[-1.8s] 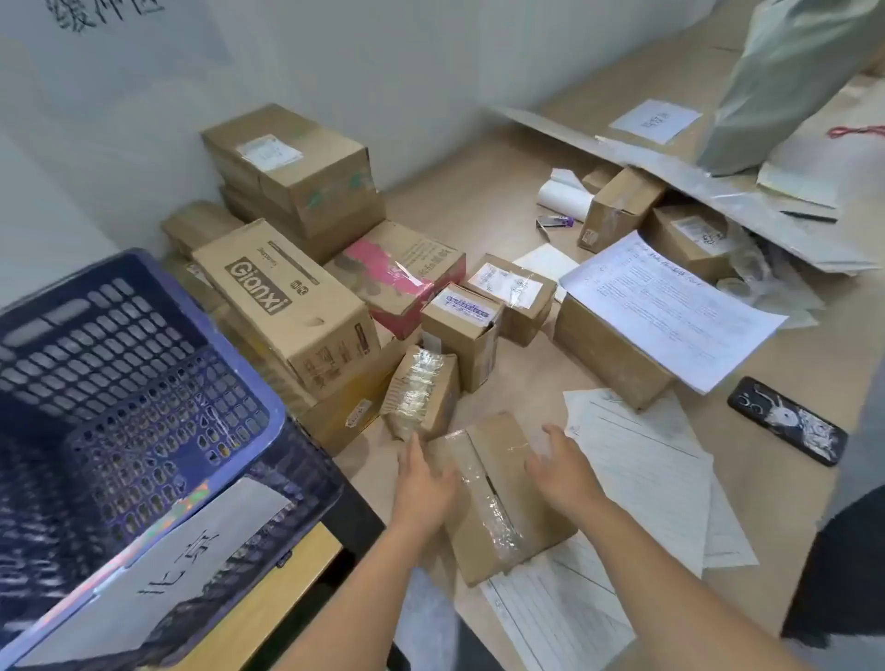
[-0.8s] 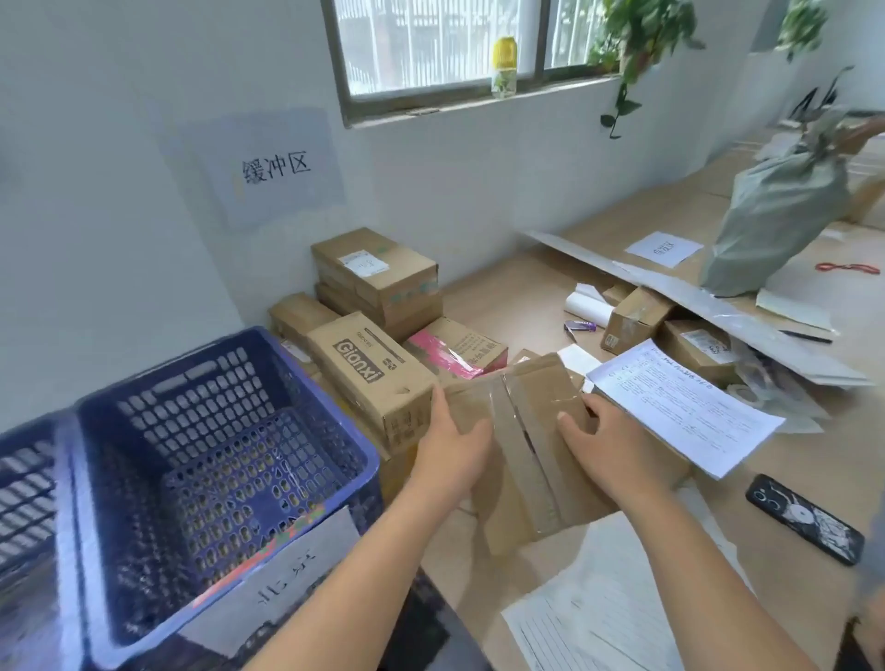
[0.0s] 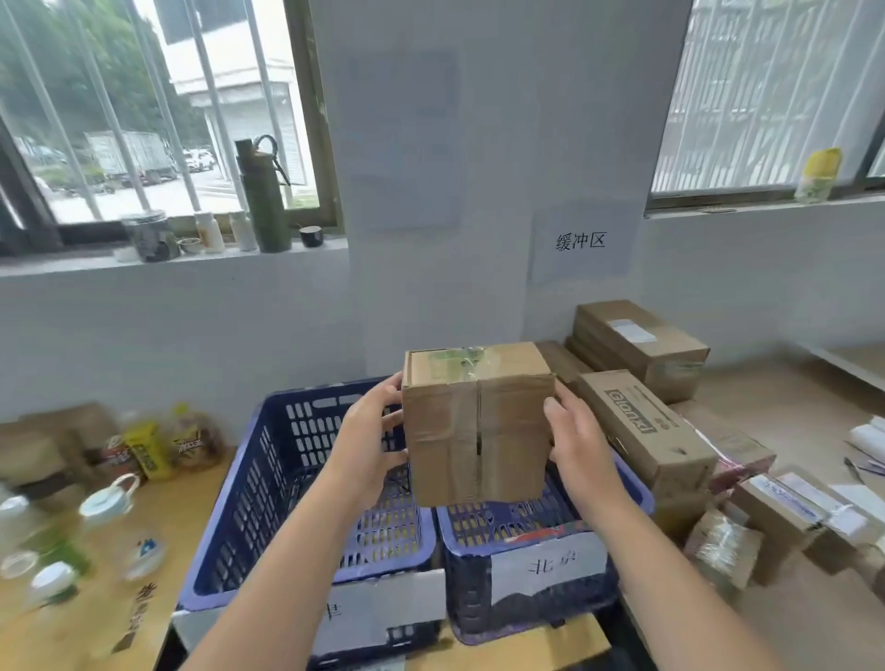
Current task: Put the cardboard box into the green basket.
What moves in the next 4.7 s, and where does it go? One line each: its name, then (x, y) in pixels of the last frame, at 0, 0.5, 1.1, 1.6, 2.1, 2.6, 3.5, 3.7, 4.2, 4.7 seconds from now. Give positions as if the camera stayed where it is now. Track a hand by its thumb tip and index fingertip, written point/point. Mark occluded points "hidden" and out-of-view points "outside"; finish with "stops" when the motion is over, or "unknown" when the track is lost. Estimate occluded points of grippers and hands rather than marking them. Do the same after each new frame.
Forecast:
wide taped cardboard box: (478, 423) (503, 412) (508, 414) (512, 379) (503, 388) (403, 434) outside outside outside outside
left hand: (399, 389)/(420, 369) (417, 398)/(438, 390) (435, 405)/(432, 373) (470, 424)/(455, 411) (441, 406)/(408, 368) (334, 424)/(321, 404) outside outside outside outside
right hand: (546, 394)/(530, 373) (584, 387)/(549, 384) (566, 408)/(567, 384) (548, 425)/(583, 372) (578, 398)/(589, 364) (460, 458)/(479, 410) outside outside outside outside

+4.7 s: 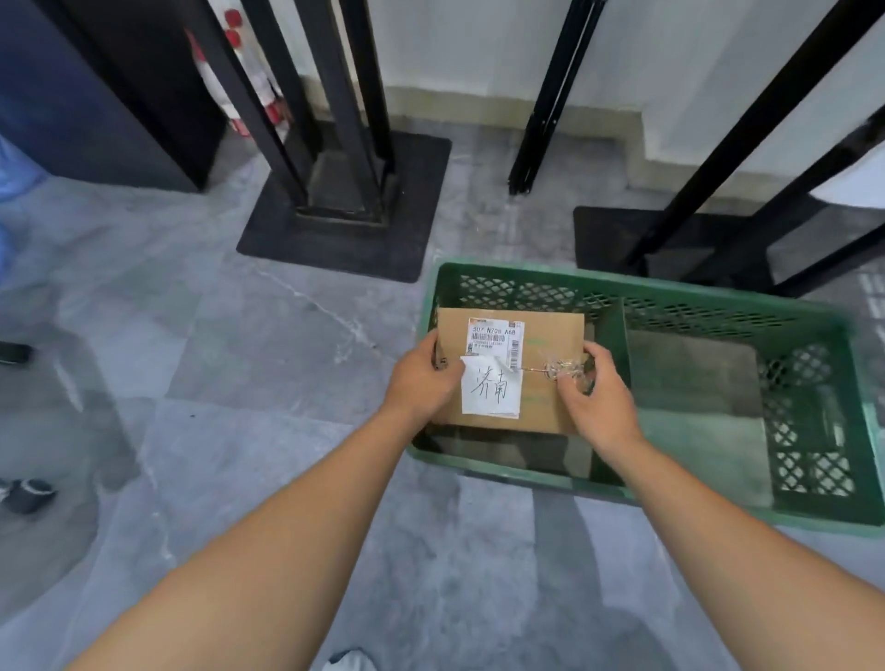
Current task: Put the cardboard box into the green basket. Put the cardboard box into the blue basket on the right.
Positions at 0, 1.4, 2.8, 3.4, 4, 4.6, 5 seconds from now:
wide taped cardboard box: (509, 371) (492, 410) hidden hidden hidden hidden hidden
left hand: (462, 357)/(455, 334) (452, 396)/(462, 346) unknown
right hand: (559, 374)/(577, 346) (513, 418)/(538, 376) unknown

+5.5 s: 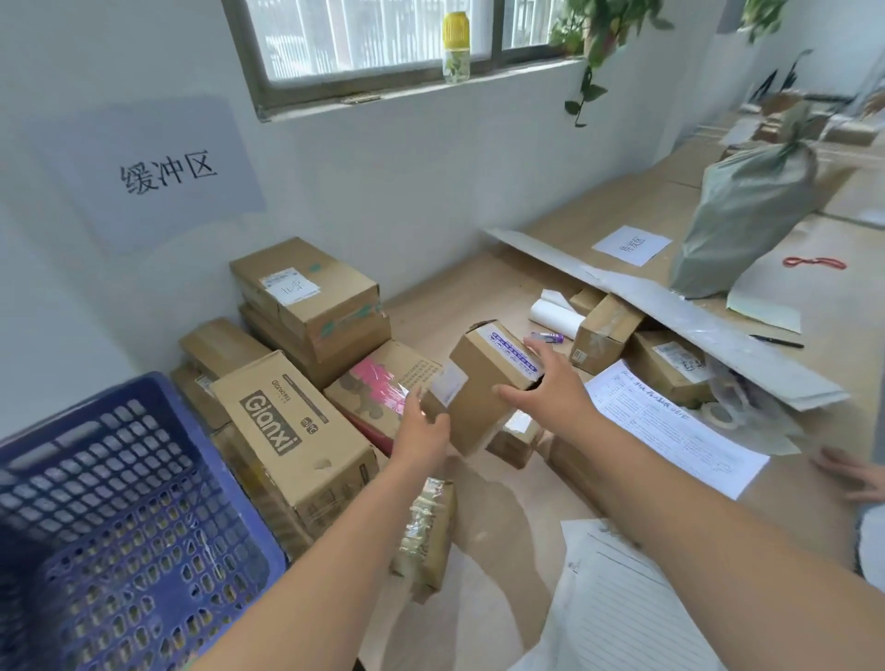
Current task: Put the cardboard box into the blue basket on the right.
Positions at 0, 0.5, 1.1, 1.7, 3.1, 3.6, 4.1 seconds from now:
narrow cardboard box with purple-printed tape: (481, 385) (449, 351) (438, 352) (400, 375) outside outside outside
left hand: (444, 413)/(421, 380) (400, 371)/(355, 343) (397, 366)/(356, 330) (330, 402)/(303, 356) outside outside outside
right hand: (492, 389)/(521, 339) (497, 365)/(509, 320) (497, 334)/(497, 331) (473, 359)/(463, 348) (63, 627)/(102, 558) outside/(148, 670) outside/(171, 668)

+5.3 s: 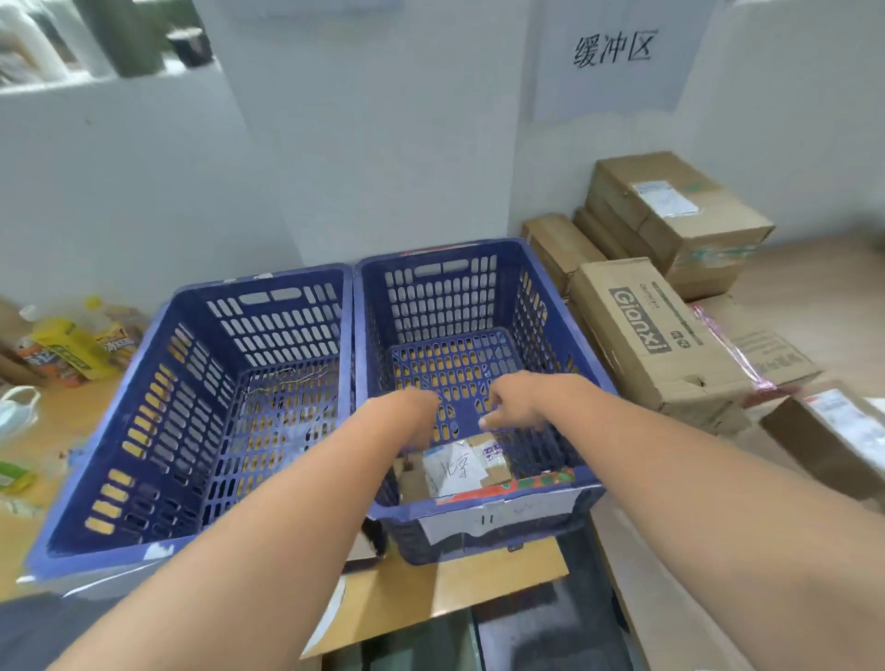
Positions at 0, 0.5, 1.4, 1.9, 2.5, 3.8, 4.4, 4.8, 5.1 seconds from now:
small cardboard box with shiny tape: (699, 491) (699, 491) (699, 491) (704, 493) (737, 501) (605, 256) (459, 269) (435, 277) (452, 301)
left hand: (413, 438)/(421, 417) (550, 362)/(545, 320) (857, 421)/(840, 405) (739, 450)/(689, 439) (767, 457)/(771, 484) (532, 274)/(500, 232) (371, 289)/(345, 237) (354, 265)/(321, 212) (377, 282)/(363, 233)
right hand: (479, 421)/(503, 408) (639, 356)/(634, 326) outside (798, 453)/(800, 439) (818, 468)/(804, 468) (721, 255)/(700, 292) (505, 281)/(553, 252) (428, 357)/(473, 301) (456, 314)/(476, 322)

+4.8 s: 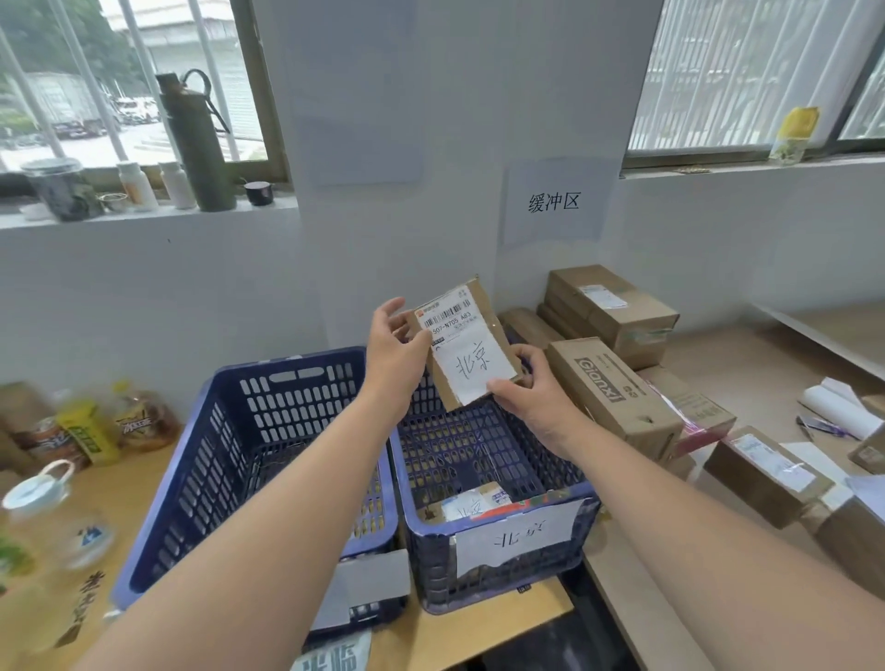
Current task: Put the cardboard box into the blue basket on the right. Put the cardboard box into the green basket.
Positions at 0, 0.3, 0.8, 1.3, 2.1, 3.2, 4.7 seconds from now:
small cardboard box with shiny tape: (465, 344) (468, 363) (508, 395) (523, 443) (538, 500) (542, 510) (560, 471)
left hand: (426, 332)/(401, 301) (436, 345)/(423, 314) (474, 388)/(472, 365) (496, 434)/(491, 416) (513, 482)/(501, 477) (509, 492)/(500, 488) (724, 411)/(721, 394)
right hand: (478, 388)/(497, 356) (487, 365)/(497, 372) (502, 378)/(510, 350) (513, 428)/(510, 417) (532, 479)/(530, 474) (534, 481)/(524, 471) (803, 435)/(817, 417)

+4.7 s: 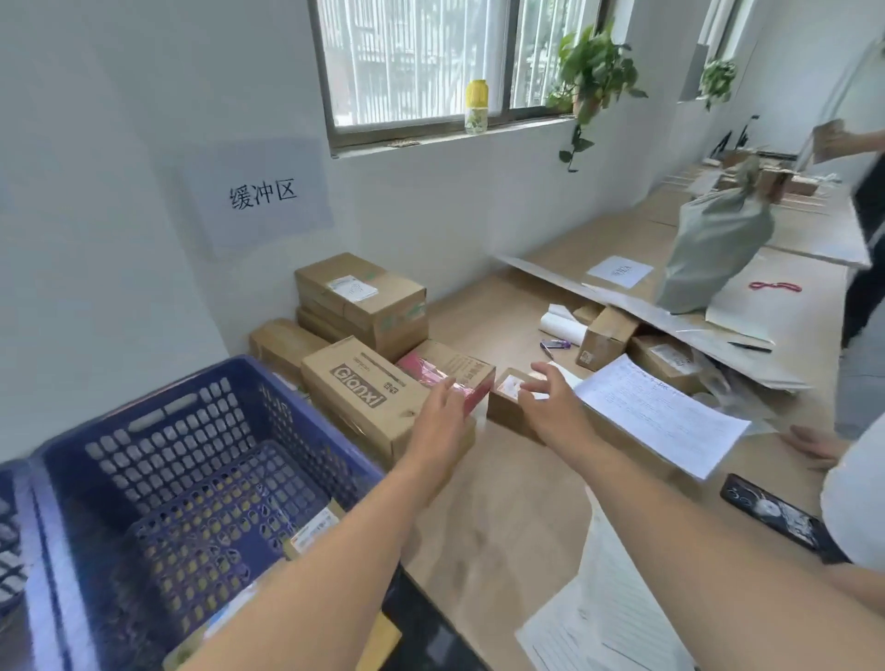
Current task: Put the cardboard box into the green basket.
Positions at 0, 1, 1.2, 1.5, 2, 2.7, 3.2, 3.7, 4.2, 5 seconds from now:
small cardboard box with long white label: (514, 398) (530, 389) (528, 393) (529, 398) (541, 383) (448, 331) (138, 468) outside hidden outside
left hand: (455, 392)/(454, 372) (512, 384)/(514, 392) (513, 384)/(507, 398) (513, 385)/(515, 397) (523, 369)/(529, 368) (392, 314)/(424, 320) outside/(36, 462) unknown
right hand: (521, 388)/(528, 364) (547, 384)/(543, 368) (543, 381)/(540, 369) (543, 384)/(542, 386) (555, 367)/(554, 373) (502, 299)/(479, 317) (249, 395)/(213, 427) outside unknown

